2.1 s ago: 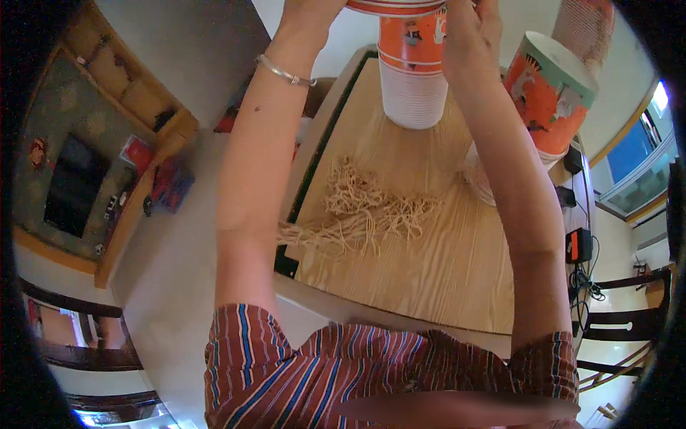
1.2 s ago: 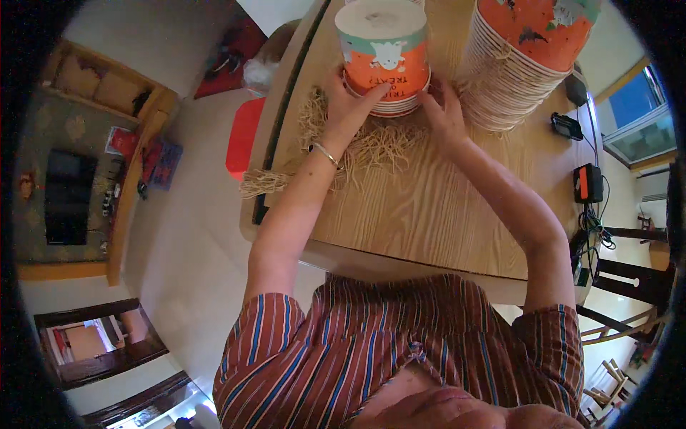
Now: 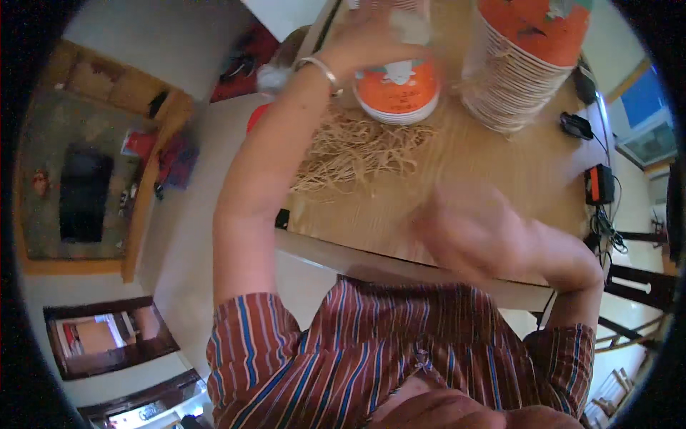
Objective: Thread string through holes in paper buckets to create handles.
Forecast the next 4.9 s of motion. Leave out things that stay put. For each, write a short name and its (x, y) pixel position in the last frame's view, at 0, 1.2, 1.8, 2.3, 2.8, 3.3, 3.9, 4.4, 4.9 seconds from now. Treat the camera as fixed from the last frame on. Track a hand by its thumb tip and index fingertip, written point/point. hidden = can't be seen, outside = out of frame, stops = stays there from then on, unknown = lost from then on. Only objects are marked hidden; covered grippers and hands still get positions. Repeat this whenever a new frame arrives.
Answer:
orange Halloween paper bucket: (397, 66) (385, 21) (335, 120) (390, 158) (476, 197) (486, 222) (476, 222) stops
short stack of orange paper buckets: (397, 109) (394, 89) (392, 70) stops
piece of tan twine: hidden hidden hidden hidden hidden hidden hidden (342, 183) (380, 145)
left hand: (433, 56)/(395, 1) outside (227, 100)/(280, 64) (309, 144)/(350, 122) (410, 211)/(422, 196) (342, 176)/(342, 172) (339, 193)/(338, 181) (336, 187)/(335, 182) (358, 146)/(357, 144)
right hand: (437, 253)/(424, 238) (426, 132)/(419, 110) (450, 101)/(447, 69) (451, 104)/(439, 91) (479, 126)/(472, 118) (462, 169)/(454, 164) (466, 165)/(441, 162) (458, 171)/(442, 162) (415, 196)/(406, 203)

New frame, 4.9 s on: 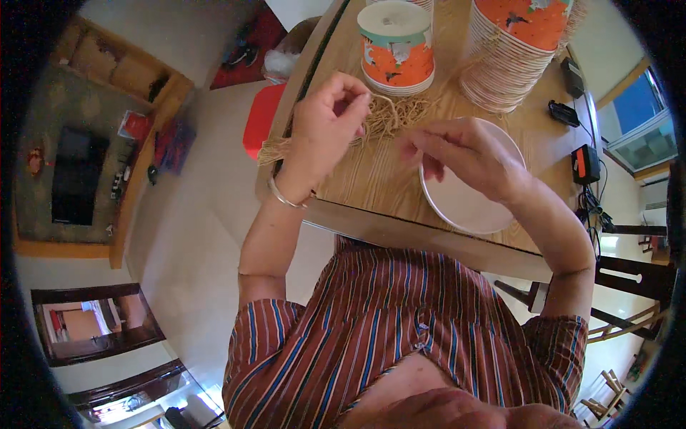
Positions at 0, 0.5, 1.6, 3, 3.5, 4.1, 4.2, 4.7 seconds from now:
piece of tan twine: (386, 102) (432, 134) (437, 177) (441, 151) (442, 151) (445, 154) stops
left hand: (367, 101)/(365, 100) (431, 161)/(430, 150) (440, 136)/(417, 159) (436, 151)/(432, 151) (433, 154)/(436, 153) (432, 155)/(437, 148) (431, 154)/(435, 148) (434, 160)/(435, 152)
right hand: (418, 140)/(409, 152) (439, 112)/(424, 122) (453, 170)/(441, 174) (450, 159)/(447, 134) (454, 157)/(457, 153) (453, 164)/(455, 156) (453, 166)/(454, 158) (454, 169)/(454, 164)

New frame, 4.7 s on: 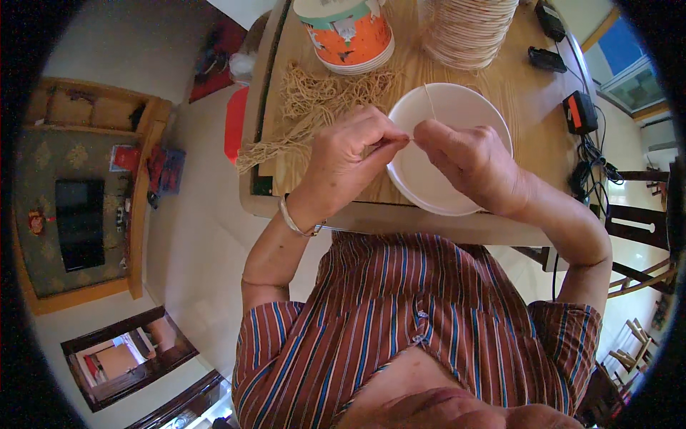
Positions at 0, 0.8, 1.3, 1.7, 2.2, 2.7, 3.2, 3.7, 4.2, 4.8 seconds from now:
piece of tan twine: (414, 137) (425, 121) (423, 126) (395, 166) (391, 164) (392, 166) (390, 165) (387, 164) (389, 157) (395, 159)
left hand: (402, 144)/(401, 136) (364, 143)/(370, 134) (365, 173)/(368, 157) (367, 177)/(370, 160) (371, 177)/(371, 161) (370, 174)/(370, 166) (373, 175)/(372, 165) (360, 168)/(359, 160) (358, 152)/(366, 141) (377, 158)/(376, 156)
right hand: (427, 149)/(426, 144) (414, 162)/(415, 162) (409, 167)/(410, 164) (407, 168)/(410, 166) (400, 167)/(405, 169) (401, 173)/(406, 175) (399, 172)/(404, 172) (399, 169)/(403, 167) (408, 161)/(411, 160) (408, 164)/(408, 157)

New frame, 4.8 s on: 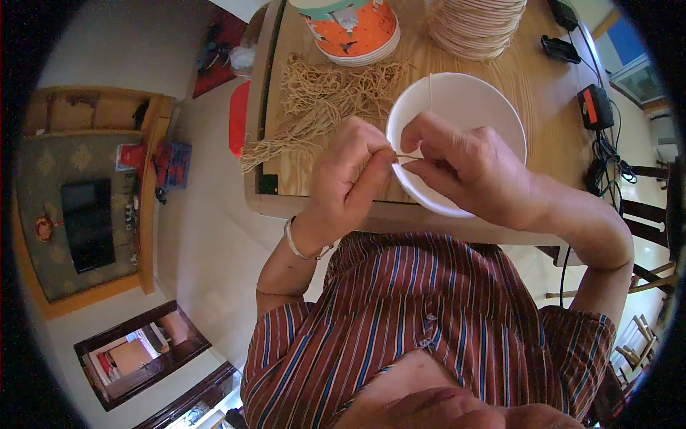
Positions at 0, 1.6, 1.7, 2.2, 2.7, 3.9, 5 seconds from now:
piece of tan twine: (407, 157) (411, 148) (411, 148) (409, 156) (404, 157) (399, 155) (396, 147)
left hand: (389, 155)/(388, 153) (376, 152)/(374, 147) (371, 149)/(370, 145) (374, 164)/(376, 150) (379, 168)/(378, 152) (382, 167)/(380, 157) (381, 161)/(378, 148)
right hand: (421, 162)/(421, 154) (421, 152)/(421, 153) (422, 152)/(422, 153) (421, 157)/(421, 156) (417, 159)/(420, 156) (409, 159)/(413, 157) (403, 149)/(405, 146)

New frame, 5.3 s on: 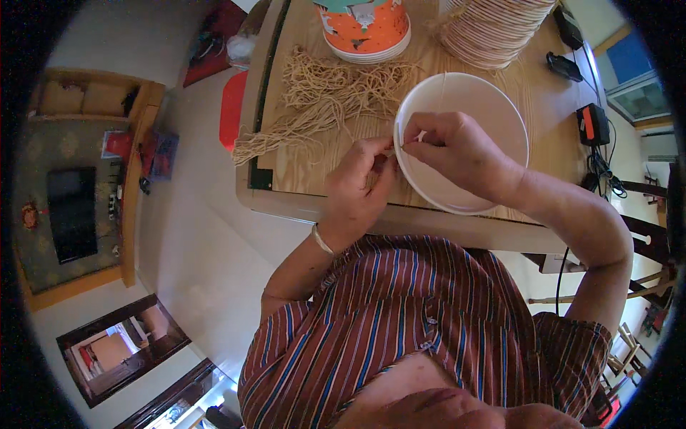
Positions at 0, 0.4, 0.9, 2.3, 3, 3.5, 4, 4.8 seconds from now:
orange Halloween paper bucket: (462, 144) (463, 142) (491, 157) (498, 158) (498, 156) (502, 142) stops
piece of tan twine: (403, 146) (404, 142) (439, 153) (453, 113) (463, 121) (457, 127) (454, 139) (457, 138)
left hand: (388, 161)/(387, 143) (391, 153)/(389, 143) (424, 170)/(421, 140) (427, 163)/(426, 153) (443, 134)/(451, 125) (465, 120)/(465, 111) (470, 116)/(473, 104) (456, 174)/(468, 165)
right hand: (411, 150)/(410, 148) (409, 148)/(407, 144) (439, 158)/(440, 162) (454, 159)/(454, 163) (450, 162)/(449, 170) (465, 173)/(451, 139) (466, 148)/(466, 141) (459, 139)/(461, 158)

